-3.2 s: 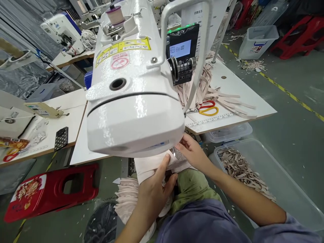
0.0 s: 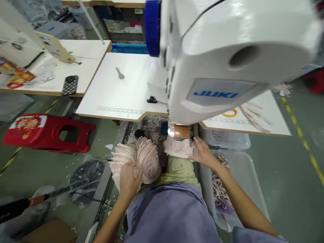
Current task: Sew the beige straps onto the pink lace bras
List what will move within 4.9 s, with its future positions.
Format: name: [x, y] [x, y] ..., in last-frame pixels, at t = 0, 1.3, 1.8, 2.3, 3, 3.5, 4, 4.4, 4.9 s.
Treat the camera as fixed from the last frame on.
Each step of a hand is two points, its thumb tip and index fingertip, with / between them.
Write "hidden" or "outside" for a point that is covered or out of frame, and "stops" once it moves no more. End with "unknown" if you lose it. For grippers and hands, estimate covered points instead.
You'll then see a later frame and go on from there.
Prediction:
pink lace bra: [179, 148] [183, 136] stops
stack of pink lace bras: [136, 162] [135, 154] [134, 159] [130, 165] [131, 156] [145, 144] stops
pink lace bra: hidden hidden hidden hidden hidden [134, 169] [213, 170] [198, 161] [204, 158]
beige strap: hidden hidden hidden hidden hidden hidden hidden [233, 80] [210, 131]
left hand: [142, 171]/[140, 162] [145, 154]/[150, 151] [140, 162]/[147, 162] [130, 161]/[129, 160] [127, 158]/[123, 157] [127, 174]/[129, 176] [195, 149]/[193, 155] [188, 146]/[186, 151] [207, 148]/[206, 157]

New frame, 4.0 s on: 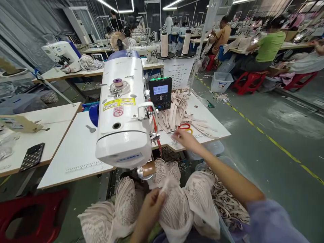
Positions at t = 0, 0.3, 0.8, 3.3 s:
pink lace bra: [187, 206] [171, 202] [170, 200] [155, 192]
beige strap: hidden [177, 115] [168, 168] hidden
left hand: [165, 190]/[168, 195] [157, 190]/[160, 194] [169, 188]/[174, 196] [142, 181]/[149, 178]
right hand: [171, 129]/[171, 128] [176, 111]/[174, 116] [165, 174]/[165, 163] unknown

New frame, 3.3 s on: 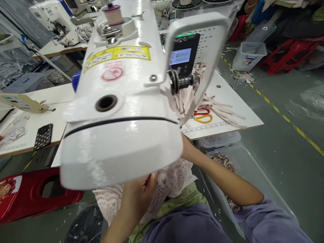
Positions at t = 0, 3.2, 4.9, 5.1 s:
pink lace bra: [170, 184] [165, 179] [175, 189] [173, 201]
left hand: [155, 171]/[161, 167] [144, 165]/[143, 167] [143, 178]/[146, 176] [160, 189]/[166, 184]

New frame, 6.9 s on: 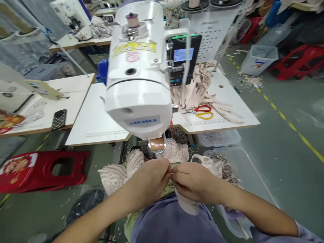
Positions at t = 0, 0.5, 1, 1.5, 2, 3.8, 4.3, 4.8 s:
pink lace bra: [190, 196] [166, 180] [165, 179] [166, 177] [166, 178] [171, 165] [174, 164] [177, 164]
beige strap: [202, 161] [155, 173] [157, 166] [166, 161] [167, 164] hidden hidden hidden
left hand: [167, 171]/[167, 178] [152, 165]/[157, 167] [151, 164]/[156, 165] [156, 166]/[160, 165] [157, 165]/[159, 168] [153, 157]/[160, 151] [154, 157]/[159, 154] [154, 158]/[161, 147]
right hand: [174, 180]/[178, 189] [157, 174]/[156, 180] [160, 163]/[156, 166] [163, 163]/[161, 168] [161, 168]/[159, 171] unknown

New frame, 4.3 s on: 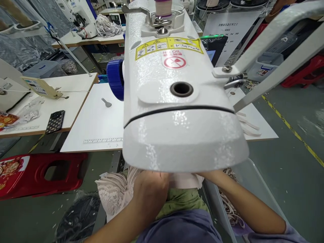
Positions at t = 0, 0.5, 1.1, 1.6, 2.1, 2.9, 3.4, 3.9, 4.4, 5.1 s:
pink lace bra: [185, 180] [189, 181] [183, 179] [188, 192] [145, 204] [166, 197] [177, 191] [171, 198] [163, 198] [160, 197]
beige strap: hidden hidden hidden [175, 163] [142, 169] [152, 173] [157, 168] [156, 177] [155, 172] [154, 172]
red and yellow scissors: [218, 129] [218, 129] [218, 129] hidden hidden hidden [212, 121] [207, 175] [170, 191] [168, 191]
left hand: [161, 170]/[167, 167] [161, 172]/[170, 159] [163, 173]/[167, 166] [172, 191]/[171, 185] [133, 181]/[128, 191] [150, 177]/[154, 180] [156, 175]/[155, 186] [156, 173]/[158, 180] [156, 178]/[157, 185] [153, 174]/[154, 185]
right hand: [175, 151]/[167, 154] [178, 153]/[169, 145] [179, 157]/[173, 142] [183, 184]/[184, 192] [140, 172]/[139, 171] [152, 175]/[150, 174] [208, 127]/[202, 122] [207, 174]/[204, 168] [177, 193]/[172, 182] [173, 194]/[169, 182]

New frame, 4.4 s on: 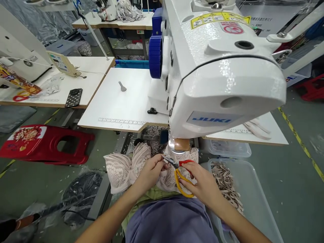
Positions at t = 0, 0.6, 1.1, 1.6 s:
pink lace bra: [172, 179] [169, 177] [177, 174] [176, 175]
beige strap: [166, 155] [165, 155] [159, 146] hidden
red and yellow scissors: [180, 173] [178, 173] [199, 171] [231, 127]
left hand: [166, 160]/[166, 167] [165, 156]/[164, 166] [157, 154]/[160, 155] [160, 158]/[159, 162]
right hand: [183, 178]/[180, 168] [179, 178]/[176, 168] [201, 169]/[199, 162] unknown

